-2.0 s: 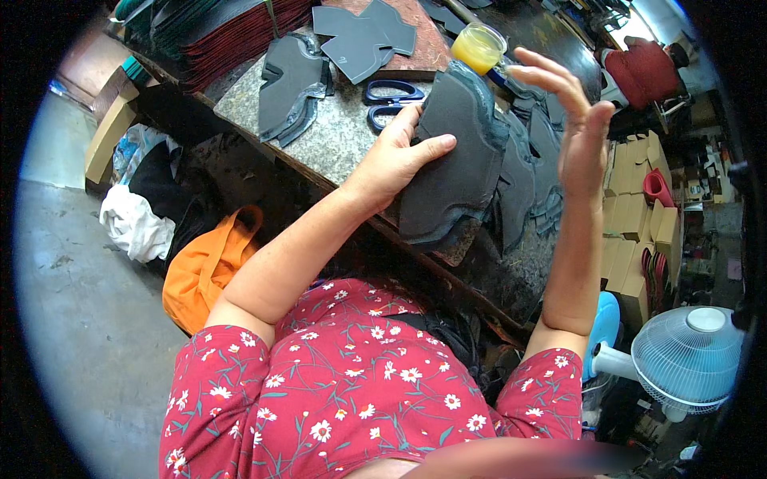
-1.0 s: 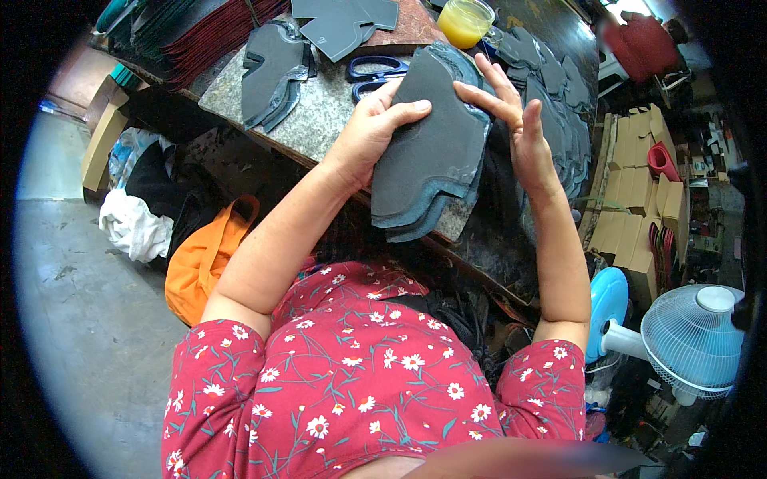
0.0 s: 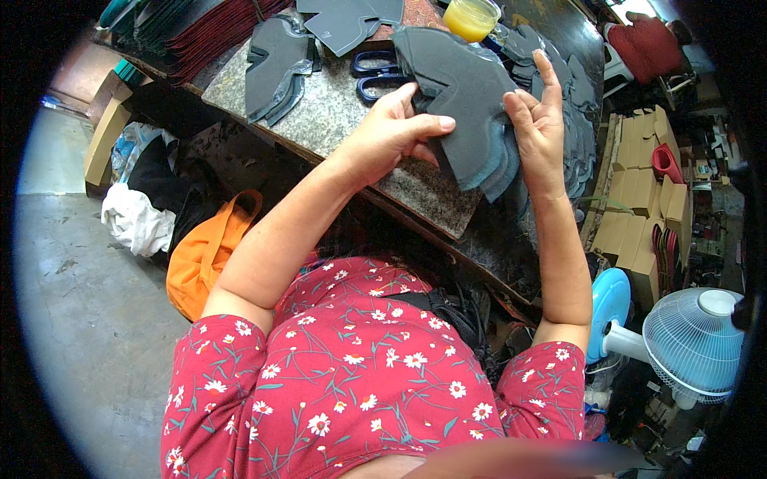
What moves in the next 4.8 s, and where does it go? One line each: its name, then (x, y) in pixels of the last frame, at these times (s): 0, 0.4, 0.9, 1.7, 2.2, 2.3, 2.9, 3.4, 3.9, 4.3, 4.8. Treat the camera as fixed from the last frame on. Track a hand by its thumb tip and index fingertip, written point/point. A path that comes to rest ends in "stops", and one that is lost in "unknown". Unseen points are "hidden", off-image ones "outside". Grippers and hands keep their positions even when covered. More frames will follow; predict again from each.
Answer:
stack of dark grey leather pieces: (465, 102) (451, 88) (446, 89) (448, 79) (446, 117) (451, 110) (445, 124) (452, 104) (447, 110) (447, 108) (436, 125)
dark grey leather piece: hidden hidden hidden hidden (481, 85) (527, 86) hidden hidden hidden hidden hidden
left hand: (453, 122)/(450, 92) (439, 104)/(435, 81) (436, 103)/(433, 83) (444, 108)/(440, 84) (446, 118)/(442, 88) (437, 115)/(437, 91) (443, 117)/(446, 97) (446, 110)/(450, 96) (436, 88)/(440, 77) (435, 90)/(439, 76) (440, 98)/(434, 71)
right hand: (506, 94)/(536, 54) (500, 148)/(493, 96) (544, 155)/(476, 119) (465, 209)/(458, 141) (522, 122)/(538, 55) (585, 113)/(611, 60) (471, 110)/(490, 57) (466, 7)/outside (500, 30)/(494, 38) (514, 46)/(493, 19) (478, 50)/(451, 33)

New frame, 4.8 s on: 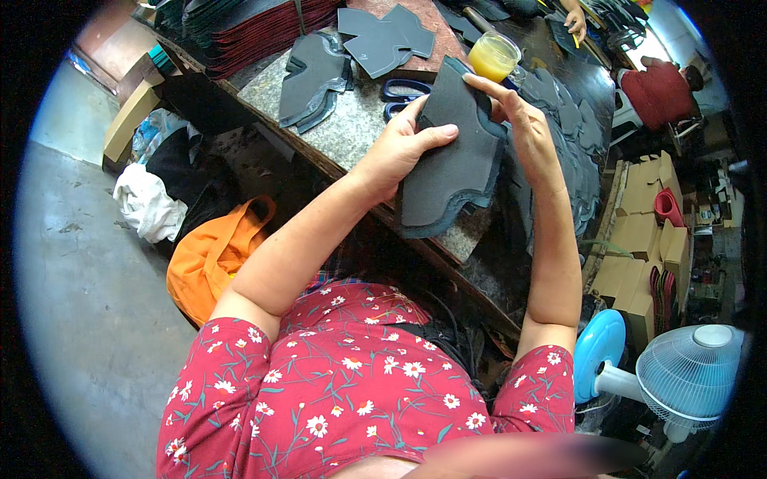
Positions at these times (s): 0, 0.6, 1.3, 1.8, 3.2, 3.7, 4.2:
stack of dark grey leather pieces: (453, 153) (439, 147) (449, 149) (471, 137) (458, 126) (453, 117) (451, 109)
left hand: (460, 129)/(456, 104) (435, 117)/(440, 102) (445, 112)/(447, 103) (468, 155)/(473, 126) (455, 130)/(454, 112) (446, 118)/(448, 106) (441, 111)/(445, 100)
right hand: (498, 88)/(475, 70) (542, 90)/(466, 109) (557, 89)/(510, 99) (493, 30)/(505, 51) (509, 163)/(495, 120) (531, 171)/(479, 128) (486, 216)/(453, 162)

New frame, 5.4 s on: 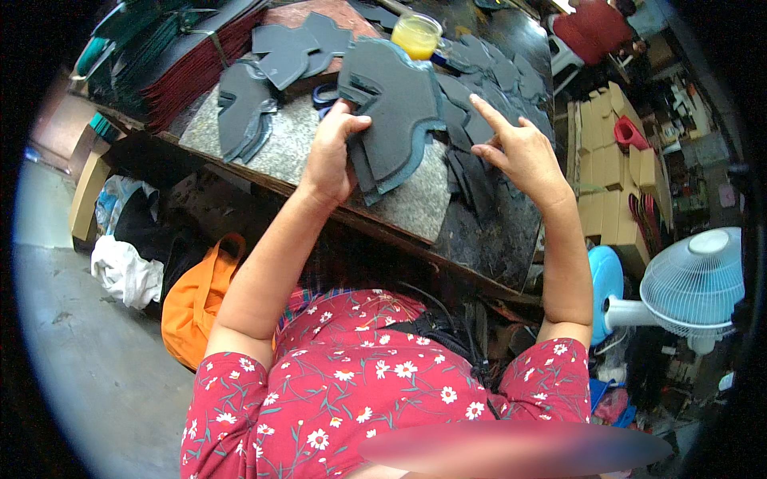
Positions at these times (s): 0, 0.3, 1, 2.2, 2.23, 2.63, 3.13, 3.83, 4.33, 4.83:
stack of dark grey leather pieces: (393, 114) (392, 113) (405, 106) (391, 149) (391, 149) (388, 134) (395, 100) (375, 104) (359, 89) (385, 106)
left hand: (365, 116)/(377, 89) (375, 102)/(380, 89) (396, 123)/(398, 101) (386, 127)/(395, 115) (384, 124)/(394, 114) (366, 97)/(375, 95) (397, 120)/(402, 111) (378, 106)/(389, 104) (374, 103)/(380, 107) (387, 114)/(393, 111)
right hand: (486, 138)/(477, 92) (437, 16)/(443, 18) (442, 75)/(435, 65) (474, 90)/(409, 95) (477, 87)/(411, 97) (484, 74)/(438, 85) (434, 97)/(436, 63) (446, 102)/(403, 101) (389, 184)/(384, 141) (412, 121)/(406, 85)

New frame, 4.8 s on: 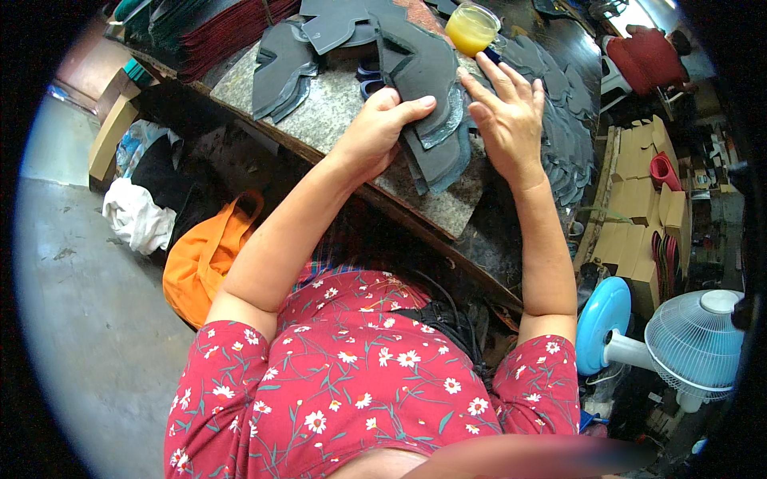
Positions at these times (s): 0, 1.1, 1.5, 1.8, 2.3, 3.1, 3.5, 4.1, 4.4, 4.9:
stack of dark grey leather pieces: (431, 90) (435, 126) (438, 115) (440, 116) (441, 113) (440, 133) (436, 156) (426, 146) (425, 143) (436, 118)
dark grey leather piece: hidden (467, 77) (593, 97) (578, 114) hidden hidden hidden hidden hidden hidden
left hand: (432, 98)/(438, 96) (431, 97)/(443, 102) (430, 94)/(438, 109) (435, 94)/(442, 108) (434, 94)/(441, 91) (440, 101)/(442, 82) (445, 124)/(453, 100) (428, 113)/(442, 99) (428, 105)/(441, 97) (424, 81)/(430, 73)
right hand: (457, 109)/(456, 73) (499, 89)/(539, 47) (611, 103)/(630, 88) (597, 97)/(612, 95) (454, 9)/(477, 8) (485, 93)/(491, 57) (516, 91)/(464, 72) (547, 95)/(457, 105) (548, 100)/(460, 113) (487, 107)/(486, 67)

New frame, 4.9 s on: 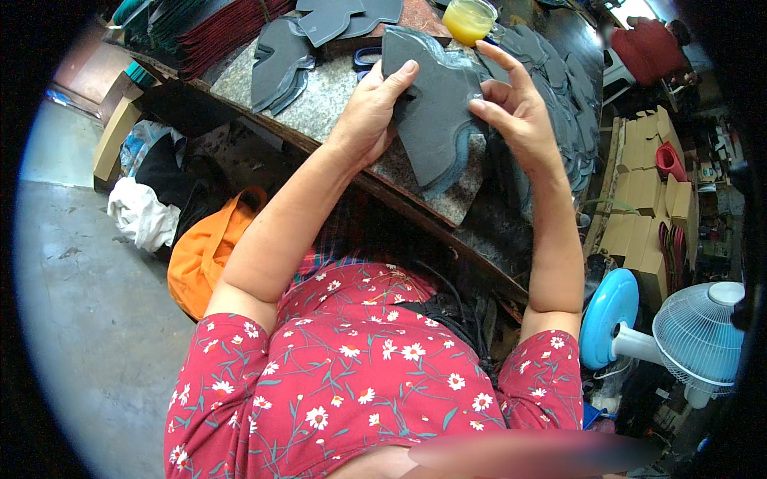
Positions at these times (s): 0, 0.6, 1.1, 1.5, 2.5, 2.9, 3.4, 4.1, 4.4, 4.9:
stack of dark grey leather pieces: (434, 105) (419, 63) (418, 68) (422, 67) (405, 58) (409, 58) (432, 65) (439, 110) (444, 98) (447, 89)
dark grey leather piece: hidden hidden hidden hidden hidden hidden hidden (475, 83) (571, 77) hidden
left hand: (420, 69)/(427, 62) (426, 77)/(432, 71) (421, 79)/(427, 71) (421, 79)/(426, 69) (405, 69)/(410, 60) (413, 75)/(417, 66) (435, 92)/(438, 80) (435, 92)/(446, 96) (430, 92)/(438, 94) (431, 96)/(442, 91)
right hand: (485, 92)/(483, 53) (488, 91)/(458, 64) (504, 91)/(461, 77) (489, 94)/(454, 69) (433, 149)/(431, 89) (450, 146)/(431, 86) (523, 95)/(490, 59) (499, 82)/(526, 36) (587, 75)/(603, 57) (518, 8)/(518, 3)

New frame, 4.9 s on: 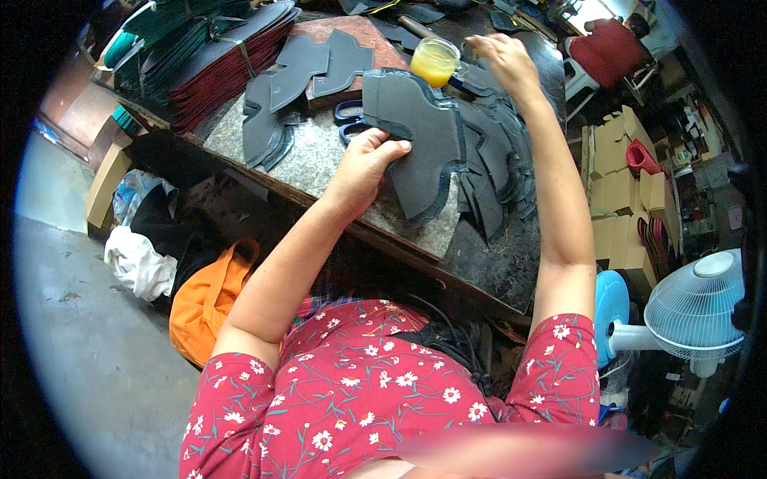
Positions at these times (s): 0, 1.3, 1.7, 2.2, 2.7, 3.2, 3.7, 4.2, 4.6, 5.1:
stack of dark grey leather pieces: (419, 134) (417, 173) (413, 175) (405, 162) (405, 134) (393, 114) (387, 116) (379, 112) (370, 111) (380, 114)
left hand: (406, 143)/(415, 137) (420, 148)/(419, 119) (413, 146)/(417, 121) (394, 129)/(399, 112) (369, 108)/(377, 95) (391, 121)/(401, 118) (384, 119)/(394, 116) (377, 116)/(389, 114) (369, 113)/(383, 111) (379, 119)/(392, 115)
right hand: (478, 43)/(478, 38) (485, 111)/(437, 102) (495, 104)/(428, 112) (505, 107)/(427, 134) (436, 143)/(441, 92) (475, 126)/(438, 91) (465, 137)/(421, 126) (494, 131)/(413, 135) (422, 195)/(410, 143) (433, 181)/(417, 132)

